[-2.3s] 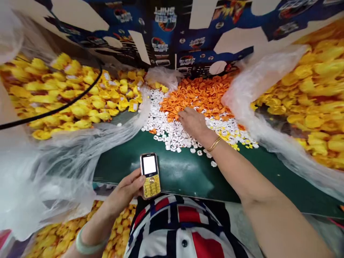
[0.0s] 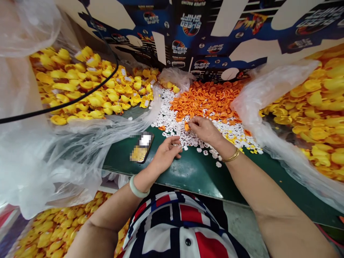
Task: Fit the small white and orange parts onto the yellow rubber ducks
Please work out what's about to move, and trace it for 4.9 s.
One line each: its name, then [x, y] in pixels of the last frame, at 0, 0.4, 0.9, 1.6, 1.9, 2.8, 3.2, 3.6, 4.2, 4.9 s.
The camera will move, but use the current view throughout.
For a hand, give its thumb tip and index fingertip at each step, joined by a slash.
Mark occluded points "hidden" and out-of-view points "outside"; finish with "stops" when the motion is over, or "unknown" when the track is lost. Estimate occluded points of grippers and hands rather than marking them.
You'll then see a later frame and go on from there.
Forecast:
orange plastic duck beak: [187, 127] [189, 137] [187, 137] [182, 135] [185, 136] [186, 138] [185, 137] [185, 138] [185, 136] [188, 136]
left hand: [183, 146]/[180, 138] [191, 136]/[188, 130] [188, 133]/[184, 128] [185, 135]/[182, 130] [188, 139]/[184, 133] [190, 141]/[185, 137] [190, 140]/[184, 137] [189, 141]/[185, 137] [186, 136]/[183, 136] [125, 112]/[116, 109]
right hand: [191, 124]/[190, 128] [190, 135]/[189, 136] [192, 134]/[186, 134] [189, 149]/[180, 148] [191, 135]/[189, 133] [188, 134]/[189, 132] [188, 134]/[189, 132] [188, 135]/[188, 133] [186, 139]/[186, 130] [188, 138]/[187, 131]

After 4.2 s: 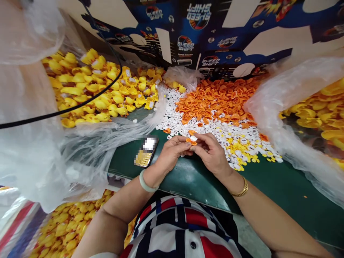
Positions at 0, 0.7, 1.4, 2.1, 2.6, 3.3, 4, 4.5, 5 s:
orange plastic duck beak: [191, 142] [195, 142] [200, 150] [206, 159] [202, 168] [200, 177] [197, 148] [201, 150] [198, 148]
small white duck eye piece: [193, 138] [196, 139] [201, 146] [207, 155] [203, 161] [196, 170] hidden hidden hidden
yellow duck half with white mechanism: hidden [123, 114] [199, 159] [190, 167] [193, 175] [186, 183] [186, 157] stops
left hand: [192, 143]/[189, 142] [129, 115]/[120, 112] [200, 175]/[206, 176] [193, 158]/[194, 157] [198, 166]/[201, 164] [191, 173]/[197, 160] [189, 146]/[195, 139] [192, 145]/[198, 143] [190, 142]/[196, 140]
right hand: [192, 146]/[192, 135] [194, 144]/[193, 136] [200, 138]/[198, 138] [208, 161]/[205, 152] [204, 172]/[200, 161] [211, 187]/[207, 172] [239, 171]/[236, 168] [234, 169]/[233, 167] [235, 172]/[232, 168]

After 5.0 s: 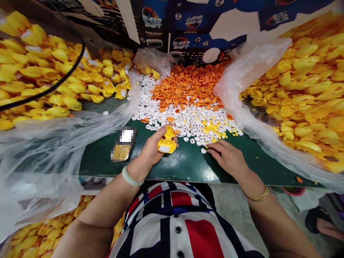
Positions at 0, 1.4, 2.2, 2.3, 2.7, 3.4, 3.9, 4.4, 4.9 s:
orange plastic duck beak: [177, 132] [171, 129] [172, 130] [174, 130] [173, 128] [169, 126] [169, 127] [168, 127] [173, 131]
plain yellow duck half shell: hidden hidden hidden hidden hidden [260, 98] [185, 162] [182, 155] [192, 140]
left hand: [168, 127]/[175, 125] [162, 126]/[168, 124] [163, 127]/[171, 122] [164, 127]/[172, 122] [164, 125]/[171, 119] [160, 124]/[167, 120] [160, 125]/[166, 120] [159, 124]/[166, 120] [164, 125]/[172, 123]
right hand: [210, 149]/[208, 147] [178, 133]/[174, 134] [238, 116]/[233, 115] [252, 115]/[248, 113] unknown

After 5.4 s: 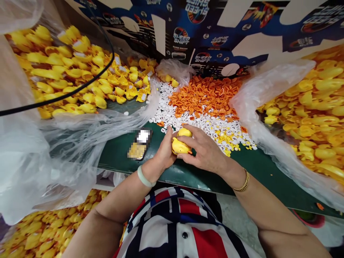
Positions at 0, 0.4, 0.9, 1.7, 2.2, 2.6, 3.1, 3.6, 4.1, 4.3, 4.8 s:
orange plastic duck beak: hidden hidden hidden hidden [186, 126] [186, 127] [177, 135] hidden hidden hidden [181, 136]
small white duck eye piece: hidden hidden hidden hidden [181, 126] [181, 128] [173, 135] hidden hidden hidden hidden
yellow duck half with white mechanism: [176, 147] [176, 149] [181, 155] [188, 150] [183, 140] [185, 139] [180, 147] [179, 145] [177, 149] [176, 149] [186, 149]
plain yellow duck half shell: [182, 143] [181, 144] [184, 151] [191, 143] [187, 139] [190, 138] [183, 146] [183, 143] [181, 148] [180, 148] [189, 147]
left hand: [171, 125]/[189, 130] [171, 126]/[189, 131] [185, 135]/[193, 138] [197, 154]/[194, 132] [188, 139]/[182, 122] [190, 140]/[182, 123] [188, 137]/[181, 135] [181, 129]/[180, 127] [183, 131]/[181, 130] [180, 131]/[178, 127] [189, 137]/[186, 132]
right hand: [181, 153]/[178, 140] [180, 153]/[177, 140] [179, 161]/[182, 134] [188, 149]/[187, 139] [191, 156]/[188, 129] [182, 150]/[187, 134] [175, 158]/[181, 143] [186, 152]/[185, 138] [181, 155]/[181, 146] [181, 154]/[180, 144] [181, 156]/[185, 140]

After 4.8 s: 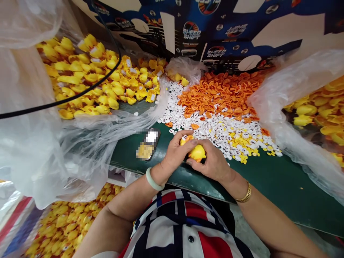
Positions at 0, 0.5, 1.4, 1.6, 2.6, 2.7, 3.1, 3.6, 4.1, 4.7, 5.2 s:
orange plastic duck beak: [189, 138] [187, 144] [192, 139] [193, 138] [192, 137] [192, 137] [196, 140] [192, 144] [183, 135] [163, 169] [143, 202]
small white duck eye piece: hidden hidden [187, 136] [188, 135] [187, 135] [187, 135] [191, 138] [186, 142] [178, 135] [160, 167] [143, 196]
yellow duck half with white mechanism: [194, 152] [193, 160] [190, 150] [190, 150] [190, 149] [190, 149] [190, 147] [189, 150] [188, 147] [183, 149] [131, 211]
plain yellow duck half shell: [198, 150] [196, 158] [192, 146] [193, 146] [192, 146] [192, 146] [193, 144] [193, 147] [192, 145] [187, 149] [130, 208]
left hand: [197, 140]/[194, 134] [197, 145]/[194, 145] [201, 149]/[199, 138] [201, 148]/[199, 139] [200, 147]/[198, 139] [200, 146]/[197, 139] [206, 153]/[196, 135] [201, 151]/[194, 140] [194, 141]/[186, 132] [187, 132]/[186, 130] [143, 209]/[151, 197]
right hand: [188, 159]/[193, 143] [186, 168]/[191, 151] [186, 164]/[189, 141] [186, 163]/[190, 140] [187, 163]/[190, 138] [187, 164]/[190, 139] [185, 161]/[192, 138] [189, 159]/[191, 144] [186, 162]/[194, 139] [188, 161]/[188, 143] [202, 137]/[197, 131]

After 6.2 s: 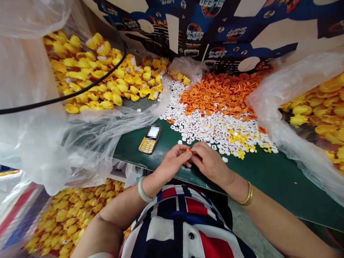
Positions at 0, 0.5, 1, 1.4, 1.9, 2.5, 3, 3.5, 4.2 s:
orange plastic duck beak: [188, 150] [177, 147] [176, 149] [181, 150] [181, 152] [182, 148] stops
small white duck eye piece: [180, 142] [180, 142] [183, 144] [183, 149] [183, 150] [185, 146] stops
left hand: [192, 152]/[190, 150] [177, 149]/[175, 144] [178, 150]/[179, 144] [182, 152]/[181, 145] [182, 154]/[183, 148] [183, 148]/[184, 146] [175, 154]/[171, 141] [174, 150]/[165, 134] [146, 94]/[149, 86]
right hand: [192, 153]/[190, 152] [187, 144]/[184, 143] [185, 145]/[183, 145] [185, 149]/[183, 150] [186, 151]/[183, 152] [182, 154]/[182, 142] [183, 151]/[182, 143] stops

